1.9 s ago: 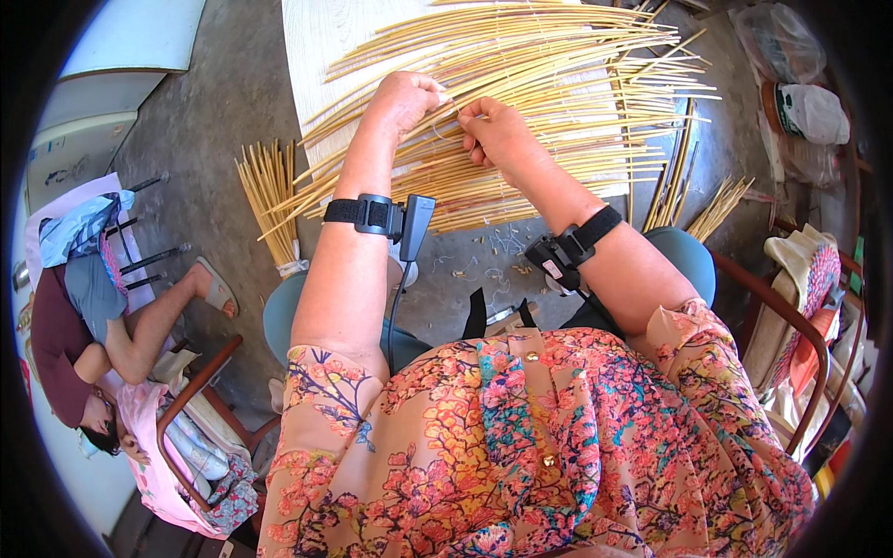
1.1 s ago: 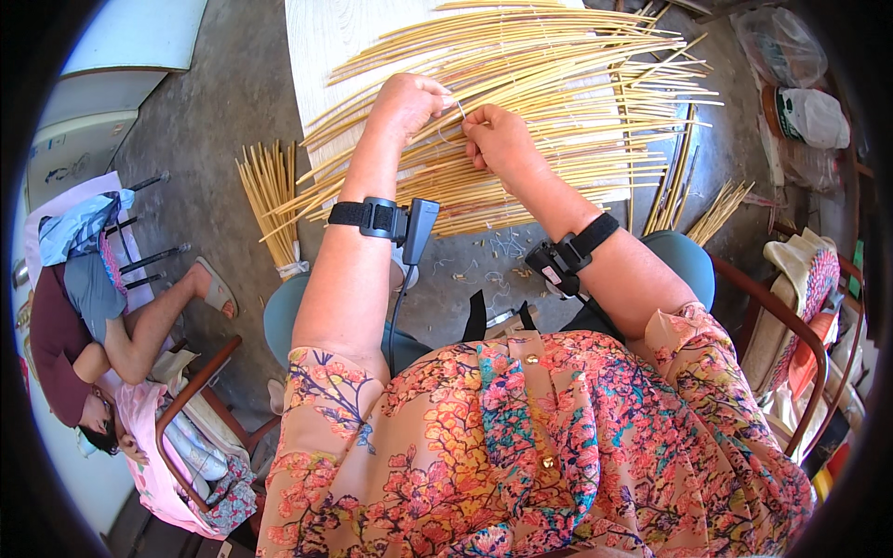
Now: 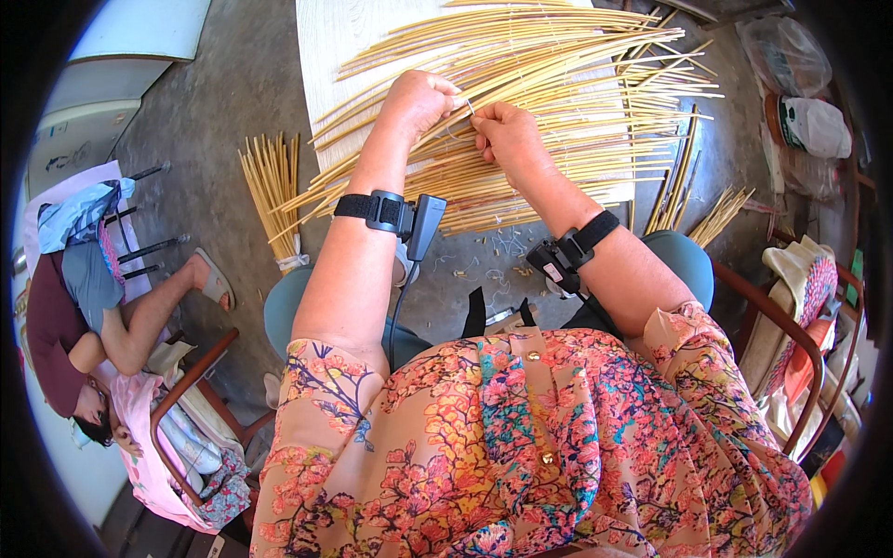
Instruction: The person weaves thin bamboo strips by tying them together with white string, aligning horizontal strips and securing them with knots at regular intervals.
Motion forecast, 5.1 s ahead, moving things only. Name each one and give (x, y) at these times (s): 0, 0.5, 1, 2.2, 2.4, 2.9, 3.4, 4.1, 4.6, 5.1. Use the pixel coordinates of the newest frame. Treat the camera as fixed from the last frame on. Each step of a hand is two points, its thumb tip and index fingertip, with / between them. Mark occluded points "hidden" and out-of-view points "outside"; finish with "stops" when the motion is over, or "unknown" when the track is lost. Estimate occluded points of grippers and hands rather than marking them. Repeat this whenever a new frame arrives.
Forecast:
white string: (469, 106) (468, 107) (469, 106) (465, 86) (459, 88) (472, 88) (504, 57) (506, 65) (495, 68) (485, 78)
right hand: (472, 118)/(472, 124) (474, 115)/(474, 121) (474, 116)/(473, 122) (483, 75)/(484, 70) (470, 82)/(471, 74) (507, 5)/(499, 13) outside outside/(570, 8) (561, 8)/(552, 15) (522, 38)/(517, 34)

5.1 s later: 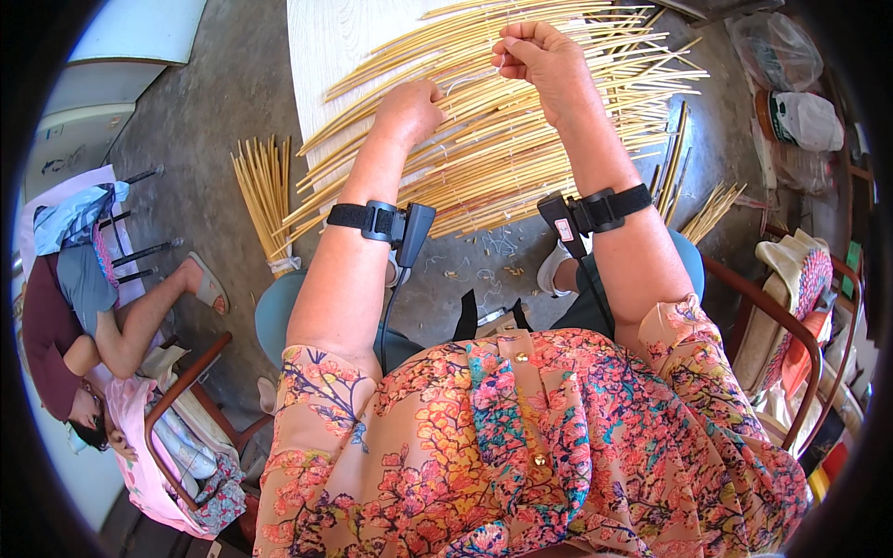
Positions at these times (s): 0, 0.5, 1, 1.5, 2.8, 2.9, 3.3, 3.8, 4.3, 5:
white string: (472, 77) (464, 79) (456, 84) (459, 84) (464, 80) (465, 77) (460, 89) (456, 94) (460, 98) (460, 103)
left hand: (443, 113)/(434, 101) (447, 111)/(439, 100) (446, 110)/(440, 97) (432, 109)/(437, 99) (449, 101)/(447, 93) (452, 99)/(448, 91) (448, 90)/(439, 86) (453, 94)/(449, 88) (453, 97)/(456, 86) (457, 92)/(457, 86)
right hand: (508, 36)/(502, 33) (487, 61)/(486, 48) (473, 91)/(474, 88) (469, 115)/(463, 108) (462, 104)/(468, 107) (463, 103)/(469, 108) (466, 105)/(473, 106) (456, 108)/(458, 109) (476, 57)/(483, 64) (470, 49)/(481, 47)

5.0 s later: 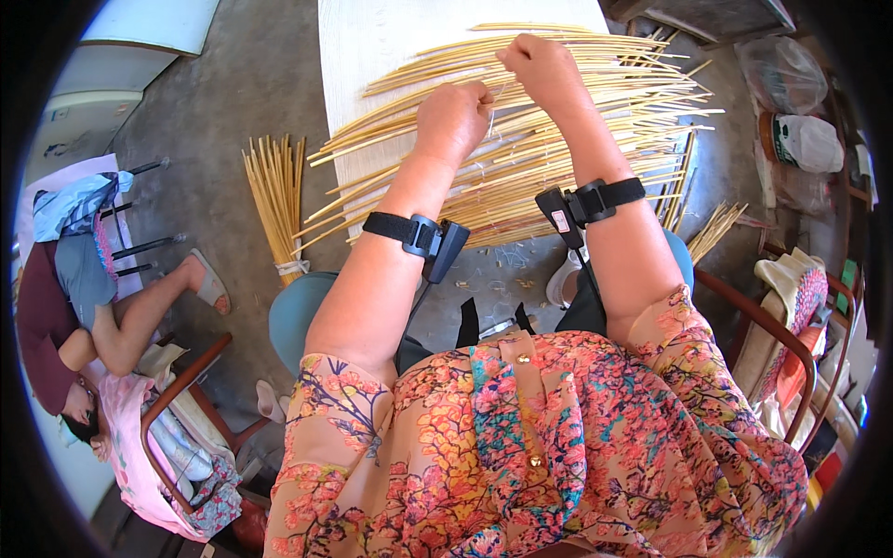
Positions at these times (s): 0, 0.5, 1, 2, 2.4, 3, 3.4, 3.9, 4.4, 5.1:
white string: (493, 117) (501, 129) (502, 125) (502, 134) (502, 136) (503, 134) (502, 136) (502, 137) (502, 135) (502, 125)
left hand: (491, 107)/(491, 100) (493, 113)/(485, 111) (494, 117)/(484, 115) (496, 117)/(489, 119) (494, 117)/(489, 119) (489, 118)/(489, 121) (486, 117)/(486, 126) (490, 120)/(490, 122) (483, 117)/(484, 129) (484, 111)/(489, 109)
right hand: (507, 65)/(516, 65) (541, 85)/(539, 90) (521, 125)/(520, 131) (516, 134)/(515, 143) (518, 135)/(517, 144) (520, 137)/(519, 145) (519, 134)/(520, 144) (517, 133)/(517, 144) (519, 133)/(518, 145) (529, 117)/(528, 128)

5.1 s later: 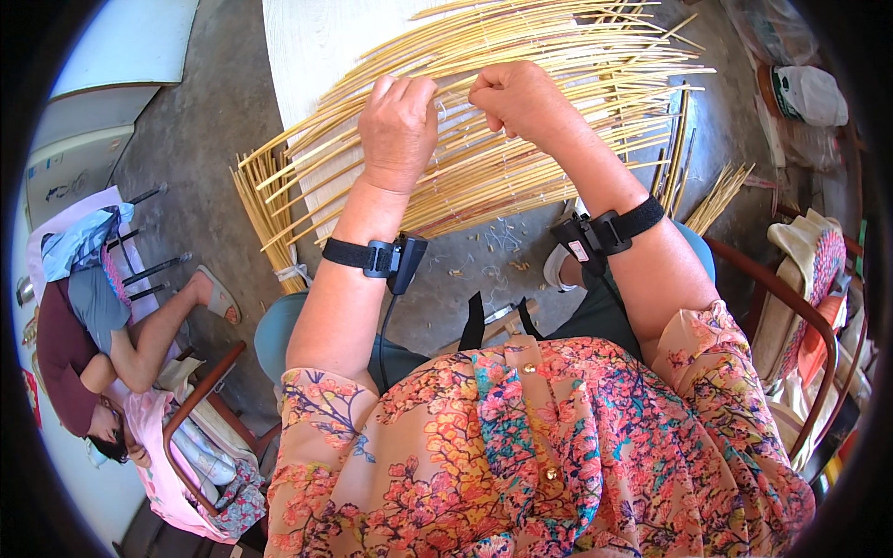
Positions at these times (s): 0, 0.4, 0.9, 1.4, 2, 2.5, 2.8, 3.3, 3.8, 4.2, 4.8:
white string: (448, 109) (449, 113) (452, 112) (445, 98) (443, 103) (441, 97) (439, 91) stops
right hand: (475, 95)/(478, 107) (474, 99)/(476, 109) (475, 67)/(472, 63) (458, 56)/(453, 58) (453, 64)/(448, 68) (448, 62)/(447, 73) (447, 58)/(445, 66) (443, 55)/(444, 64) (445, 57)/(442, 65) (446, 58)/(443, 66) (440, 71)/(439, 74)

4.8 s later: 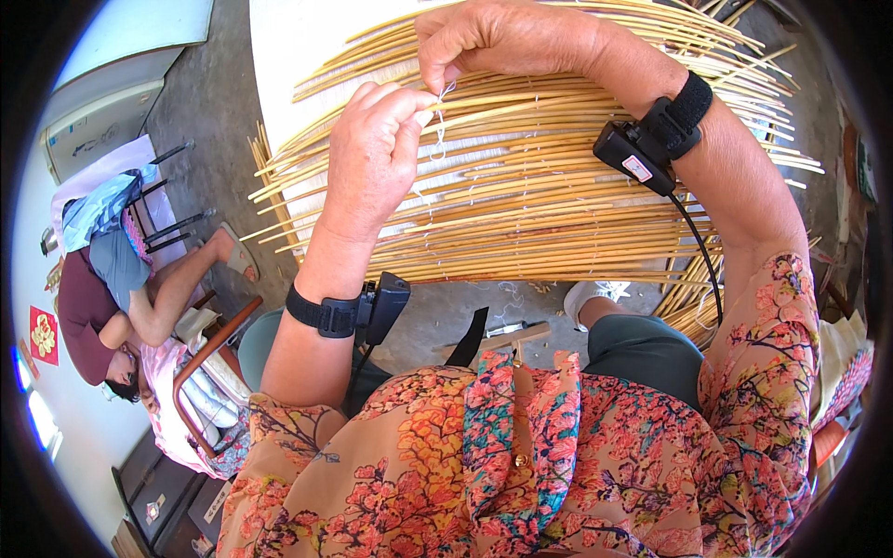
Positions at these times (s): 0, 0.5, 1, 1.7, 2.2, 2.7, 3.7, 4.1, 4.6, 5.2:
white string: (441, 112) (437, 113) (433, 117) (435, 115) (436, 119) (434, 116) (435, 144) (432, 152) (426, 166) (454, 115)
left hand: (418, 117)/(429, 105) (416, 121)/(426, 110) (418, 121)/(427, 115) (420, 119)/(429, 112) (422, 121)/(427, 111) (416, 124)/(422, 115) (421, 106)/(430, 100) (431, 120)/(432, 112) (429, 116)/(429, 107) (433, 133)/(424, 122)
right hand: (443, 86)/(439, 94) (443, 85)/(434, 95) (434, 80)/(430, 89) (432, 81)/(437, 88) (432, 84)/(437, 94) (438, 62)/(436, 69) (447, 120)/(428, 115) (446, 171)/(427, 155) (470, 255)/(468, 239) (486, 8)/(482, 14)

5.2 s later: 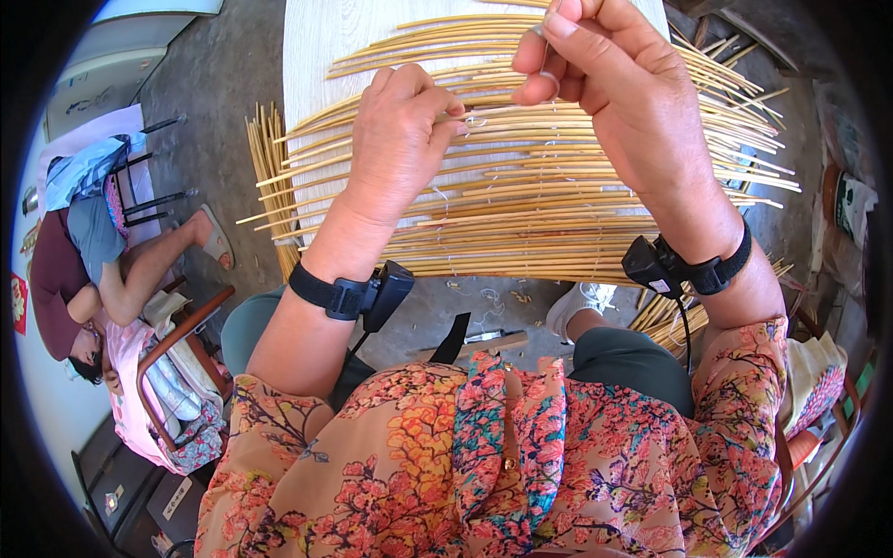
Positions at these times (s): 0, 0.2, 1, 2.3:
white string: (495, 112) (487, 103) (478, 106) (471, 110)
right hand: (556, 27)/(552, 31) (555, 11)/(548, 11) (506, 80)/(490, 77) (503, 77)/(494, 75)

